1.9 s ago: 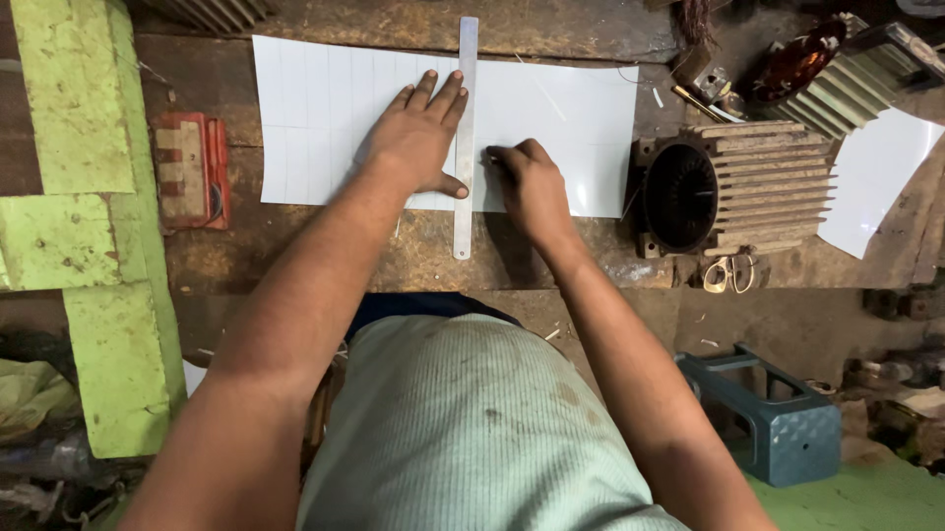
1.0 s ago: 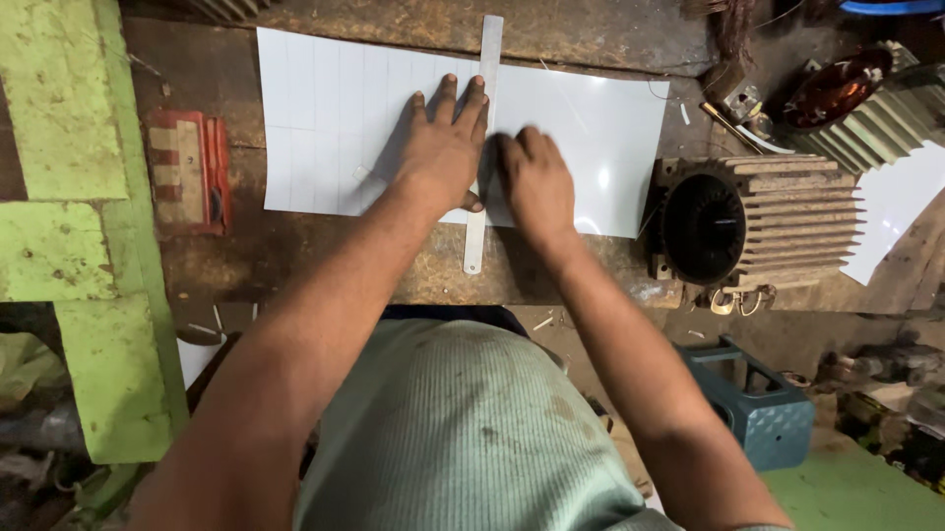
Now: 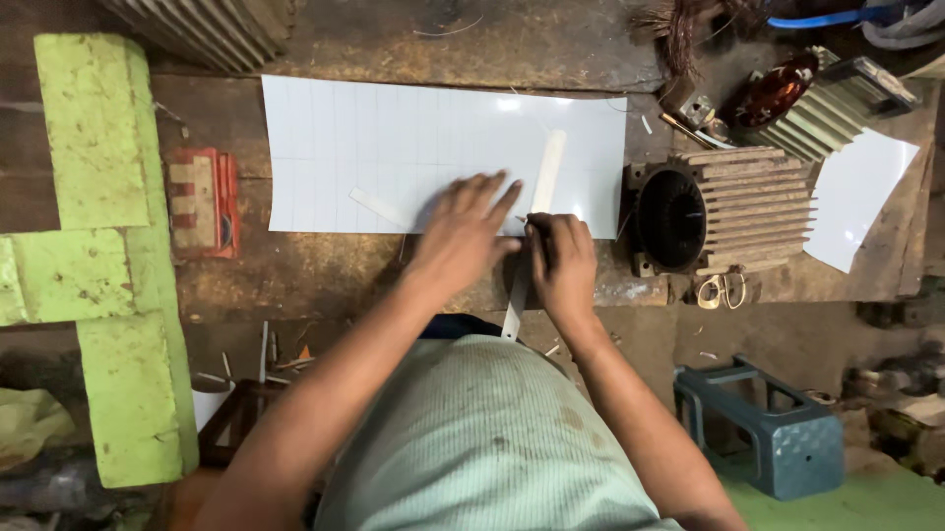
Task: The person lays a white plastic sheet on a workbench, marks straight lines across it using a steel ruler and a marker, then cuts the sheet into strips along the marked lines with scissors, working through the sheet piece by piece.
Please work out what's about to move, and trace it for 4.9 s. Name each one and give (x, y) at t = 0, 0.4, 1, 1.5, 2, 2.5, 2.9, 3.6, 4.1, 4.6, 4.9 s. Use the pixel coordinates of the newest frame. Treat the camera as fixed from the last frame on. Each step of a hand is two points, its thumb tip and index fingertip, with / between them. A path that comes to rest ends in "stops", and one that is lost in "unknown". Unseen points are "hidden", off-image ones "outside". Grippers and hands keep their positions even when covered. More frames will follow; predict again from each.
small white template strip: (378, 207) (417, 186) (484, 150) (486, 133) (485, 132) (485, 130) (485, 130) (483, 253) stops
short marker pencil: (524, 221) (509, 240) (500, 241) (500, 245) (500, 246) (500, 110) (502, 123) (534, 267) (519, 274) (519, 271) (492, 230)
left hand: (508, 249)/(509, 190) (392, 207)/(369, 192) (486, 177)/(483, 141) (485, 158)/(484, 115) (486, 162)/(483, 117) (489, 162)/(489, 114) (490, 161)/(489, 112) (484, 273)/(482, 232) stops
right hand: (530, 232)/(534, 222) (517, 248)/(519, 235) (505, 247)/(506, 234) (506, 253)/(505, 240) (508, 252)/(507, 241) (501, 115)/(506, 107) (505, 125)/(504, 116) (543, 275)/(544, 262) (527, 282)/(528, 270) (525, 279)/(527, 267) (500, 239)/(501, 224)

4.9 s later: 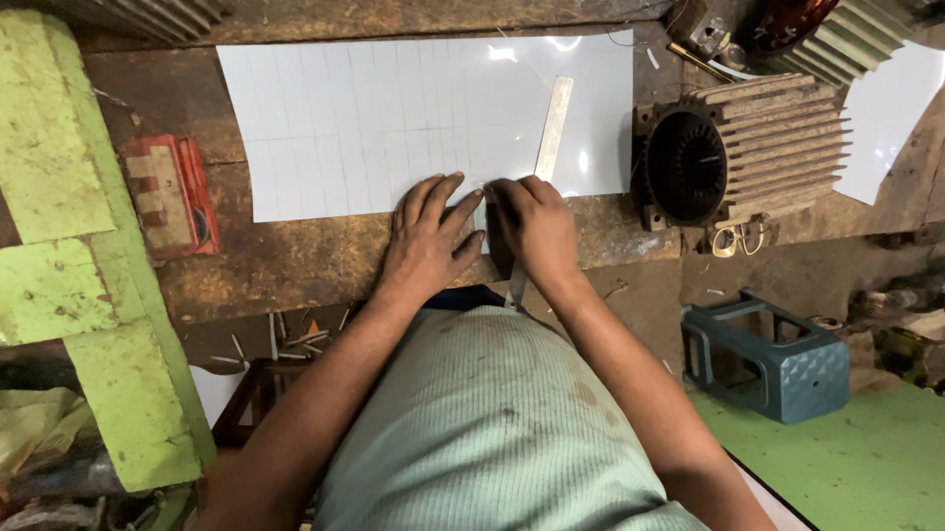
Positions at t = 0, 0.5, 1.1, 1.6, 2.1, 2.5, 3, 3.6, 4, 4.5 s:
steel ruler: (540, 184) (540, 184) (540, 184) (540, 184) (516, 188) (500, 174) (466, 155) stops
small white template strip: (481, 221) (469, 219) (476, 213) (473, 228) (448, 252) (425, 274) stops
short marker pencil: (489, 192) (505, 190) (506, 205) (490, 191) (495, 195) (499, 198) stops
left hand: (479, 237)/(476, 192) (481, 241)/(480, 198) (479, 241)/(478, 196) (478, 244)/(477, 195) (421, 182)/(404, 149) (502, 145)/(476, 77) (466, 162)/(447, 54) (453, 181)/(444, 58) stops
right hand: (498, 201)/(497, 185) (511, 201)/(512, 183) (510, 212)/(514, 200) (504, 212)/(499, 193) (515, 195)/(522, 177) (538, 189)/(532, 160) (465, 239)/(515, 180) (465, 239)/(514, 191) stops

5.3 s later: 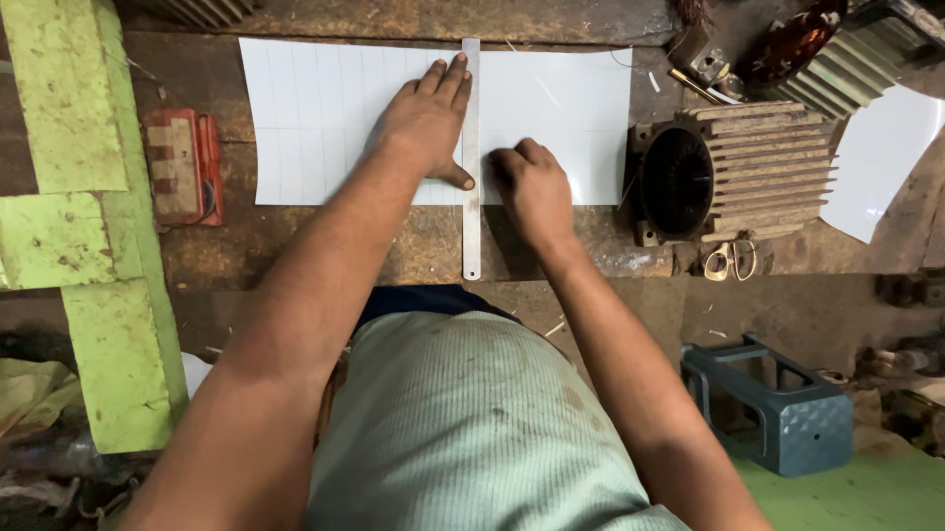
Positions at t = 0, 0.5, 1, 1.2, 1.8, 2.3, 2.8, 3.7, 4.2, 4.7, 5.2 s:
steel ruler: (471, 159) (475, 162) (476, 166) (476, 167) (469, 164) (352, 168) (285, 204) (255, 187) stops
white lined plastic sheet: (437, 125) (437, 125) (437, 125) (437, 125) (437, 125) (437, 125) (429, 114) (416, 114) (431, 113) stops
short marker pencil: (493, 159) (505, 217) (488, 147) (485, 88) (501, 227) hidden hidden hidden hidden hidden hidden
left hand: (465, 193)/(464, 72) (470, 196)/(469, 81) (470, 205)/(471, 95) (471, 207)/(472, 98) (463, 201)/(455, 83) (412, 221)/(409, 168) (328, 232)/(317, 207) (345, 245)/(327, 208) (358, 238)/(338, 195) (366, 198)/(338, 156) (350, 178)/(318, 158)
right hand: (494, 170)/(494, 158) (503, 229)/(504, 211) (500, 173)/(493, 136) (498, 102)/(493, 82) (506, 241)/(506, 225) (488, 209)/(489, 183) (531, 174)/(535, 157) outside (481, 200)/(506, 148) (521, 228)/(538, 204) (701, 263)/(729, 247)

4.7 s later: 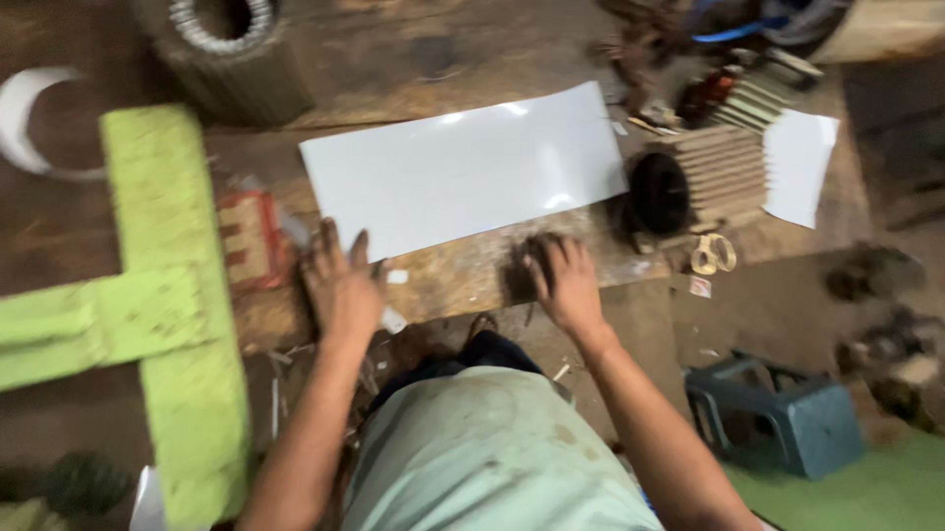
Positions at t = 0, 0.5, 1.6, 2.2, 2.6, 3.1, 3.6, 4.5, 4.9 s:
brass-handled scissors: (712, 251) (714, 249) (566, 319) (519, 280) (516, 282) (516, 284) (514, 266) (507, 222) (506, 220)
left hand: (389, 258)/(361, 225) (373, 242)/(342, 229) (376, 207)/(344, 175) (371, 217)/(335, 177) stops
right hand: (530, 264)/(540, 241) (686, 271)/(705, 253) (574, 367)/(573, 382) (519, 336)/(522, 355) (513, 342)/(523, 360) (512, 343)/(532, 361) (510, 324)/(517, 340) (505, 275)/(512, 298) (500, 269)/(514, 293)

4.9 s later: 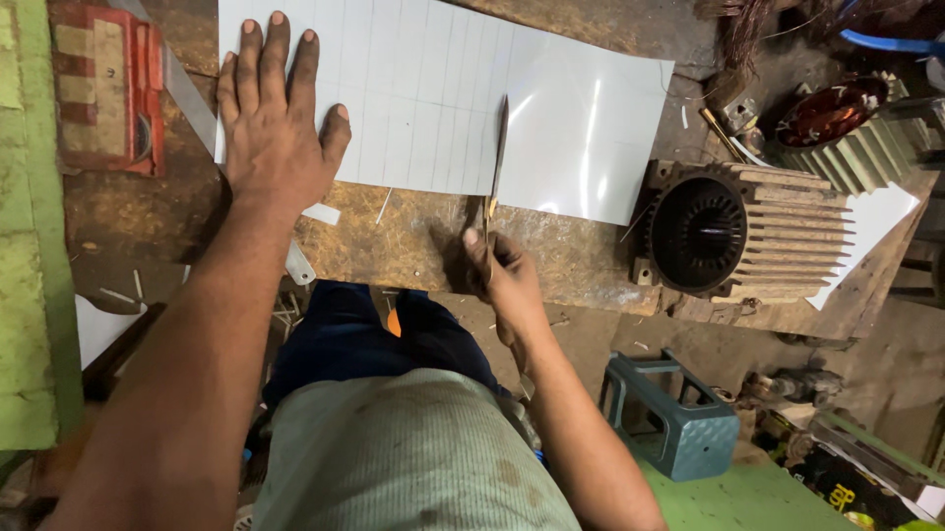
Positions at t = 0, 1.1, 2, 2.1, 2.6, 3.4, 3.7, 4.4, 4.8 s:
white lined plastic sheet: (440, 97) (439, 100) (442, 100) (437, 100) (366, 81) (437, 92) stops
brass-handled scissors: (493, 195) (506, 151) (512, 130) (515, 125) (529, 139) (484, 301) (475, 282) (472, 284) (470, 260)
left hand: (337, 107)/(304, 33) (343, 110)/(312, 37) (349, 110)/(317, 35) (350, 108)/(317, 31) (358, 92)/(310, 15) (393, 102)/(373, 38) stops
right hand: (470, 231)/(475, 262) (486, 184)/(483, 217) (489, 159)/(484, 190) (495, 151)/(484, 183) (513, 175)/(510, 200) (484, 351)/(483, 355) (466, 328)/(472, 342) (458, 333)/(475, 351) (457, 309)/(478, 331)

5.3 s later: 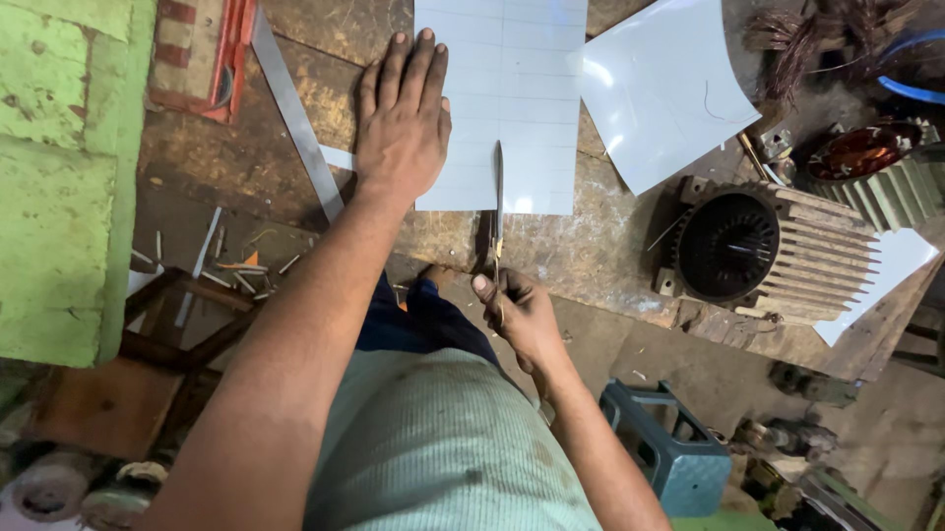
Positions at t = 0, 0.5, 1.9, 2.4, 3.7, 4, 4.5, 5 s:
white lined plastic sheet: (498, 90) (502, 91) (511, 85) (517, 84) (508, 75) (469, 86) (469, 85) (493, 159)
brass-handled scissors: (498, 236) (499, 213) (507, 151) (514, 132) (519, 83) (518, 66) (518, 51) (555, 112)
left hand: (444, 99)/(439, 37) (445, 103)/(440, 43) (452, 113)/(446, 52) (455, 115)/(449, 54) (460, 113)/(452, 54) (460, 117)/(452, 57) (459, 113)/(450, 54) (460, 231)/(435, 197)
right hand: (477, 278)/(496, 305) (478, 253)/(496, 283) (485, 187)/(490, 207) (491, 167)/(494, 176) (495, 116)/(506, 116) (493, 94)/(497, 101) (484, 90)/(506, 126) (538, 197)/(552, 201)

